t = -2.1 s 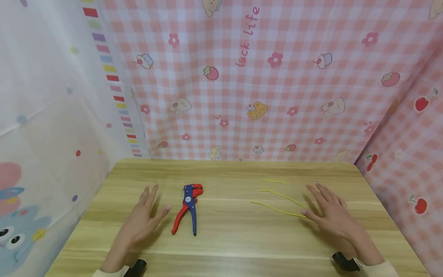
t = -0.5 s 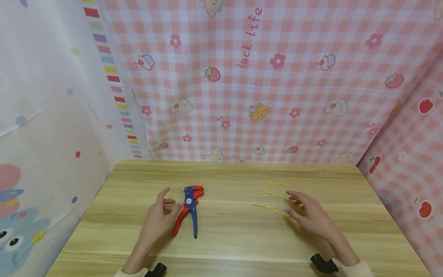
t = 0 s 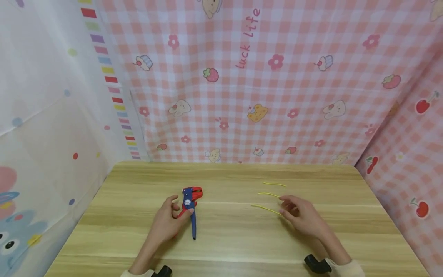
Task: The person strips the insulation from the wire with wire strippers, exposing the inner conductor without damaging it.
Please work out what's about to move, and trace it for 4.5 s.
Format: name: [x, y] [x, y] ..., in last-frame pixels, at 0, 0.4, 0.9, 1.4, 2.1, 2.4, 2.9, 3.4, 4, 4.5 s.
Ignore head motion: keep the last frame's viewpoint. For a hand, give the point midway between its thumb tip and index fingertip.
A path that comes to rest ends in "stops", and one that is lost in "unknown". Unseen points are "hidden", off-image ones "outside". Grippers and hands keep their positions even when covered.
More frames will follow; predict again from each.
red and blue wire stripper: [188, 206] [188, 206] [188, 206] [188, 206] [186, 207] [184, 208] [190, 210] [196, 210] [207, 212] [208, 208]
long yellow wire: [287, 216] [287, 216] [287, 216] [287, 217] [287, 218] [289, 216] [288, 216] [290, 215] [286, 209] [284, 205]
left hand: [186, 199] [188, 204] [191, 212] [190, 212] [192, 213] [192, 214] [197, 215] [205, 207] [216, 211] [219, 208]
right hand: [276, 202] [270, 207] [267, 208] [268, 209] [271, 210] [271, 209] [270, 208] [271, 205] [268, 202] [267, 197]

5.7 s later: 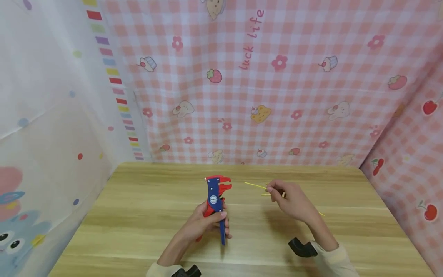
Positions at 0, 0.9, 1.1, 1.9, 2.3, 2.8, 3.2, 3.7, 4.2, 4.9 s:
red and blue wire stripper: [214, 204] [219, 207] [220, 207] [223, 209] [224, 211] [224, 212] [224, 212] [224, 213] [221, 210] [218, 208]
left hand: [225, 207] [231, 210] [233, 210] [236, 216] [237, 217] [236, 219] [236, 220] [237, 221] [236, 218] [232, 213]

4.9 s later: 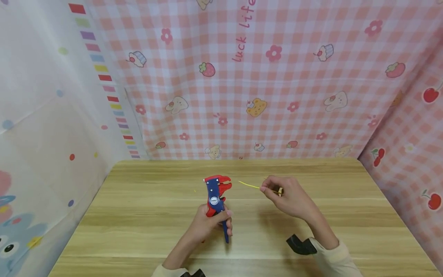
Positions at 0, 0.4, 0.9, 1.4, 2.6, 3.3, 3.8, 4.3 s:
red and blue wire stripper: [215, 205] [214, 204] [212, 204] [210, 202] [206, 201] [203, 199] stops
long yellow wire: [279, 193] [281, 193] [282, 195] [284, 196] [286, 201] [286, 205] [285, 206] [285, 209]
left hand: [229, 209] [228, 209] [227, 207] [225, 206] [220, 203] [217, 201] [215, 199] [213, 200]
right hand: [259, 189] [260, 188] [262, 189] [265, 190] [269, 197] [271, 202] [270, 199] [269, 190]

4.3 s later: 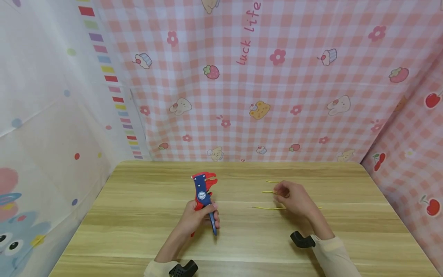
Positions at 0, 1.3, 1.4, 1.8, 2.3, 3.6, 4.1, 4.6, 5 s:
red and blue wire stripper: [202, 199] [203, 200] [203, 200] [204, 201] [207, 202] [212, 204] [214, 206] [216, 207] [217, 207]
medium-length yellow wire: [284, 195] [286, 196] [286, 195] [286, 193] [285, 192] [275, 192] [273, 192] stops
left hand: [215, 201] [216, 201] [215, 201] [217, 202] [220, 205] [226, 208] [228, 210] [229, 211] [231, 213]
right hand: [271, 192] [275, 191] [274, 190] [274, 187] [272, 186] [262, 188] stops

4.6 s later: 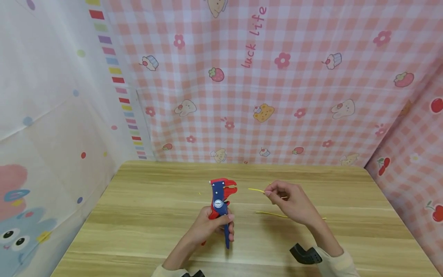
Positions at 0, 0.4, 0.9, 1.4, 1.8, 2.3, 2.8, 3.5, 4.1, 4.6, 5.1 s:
red and blue wire stripper: [219, 208] [221, 208] [223, 210] [225, 212] [227, 213] [227, 214] [226, 214] [225, 215] [227, 215] [228, 216] [224, 214]
medium-length yellow wire: [273, 195] [273, 195] [270, 196] [267, 198] stops
left hand: [232, 212] [234, 214] [237, 217] [239, 219] [240, 220] [241, 221] [239, 222] [237, 224] [241, 224] [241, 226] [236, 224]
right hand: [263, 191] [263, 191] [261, 192] [259, 193] stops

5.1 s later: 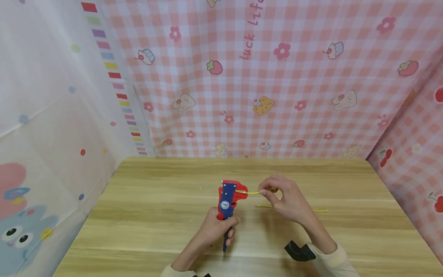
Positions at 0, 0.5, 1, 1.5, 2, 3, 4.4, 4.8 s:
red and blue wire stripper: [225, 209] [223, 205] [219, 203] [215, 201] [212, 199] stops
medium-length yellow wire: [264, 192] [270, 188] [273, 189] [275, 189] [278, 191] [281, 197] [282, 202] [282, 202]
left hand: [236, 218] [237, 211] [232, 207] [228, 203] [225, 202] stops
right hand: [257, 190] [259, 186] [261, 186] [263, 186] [264, 188] [269, 193] stops

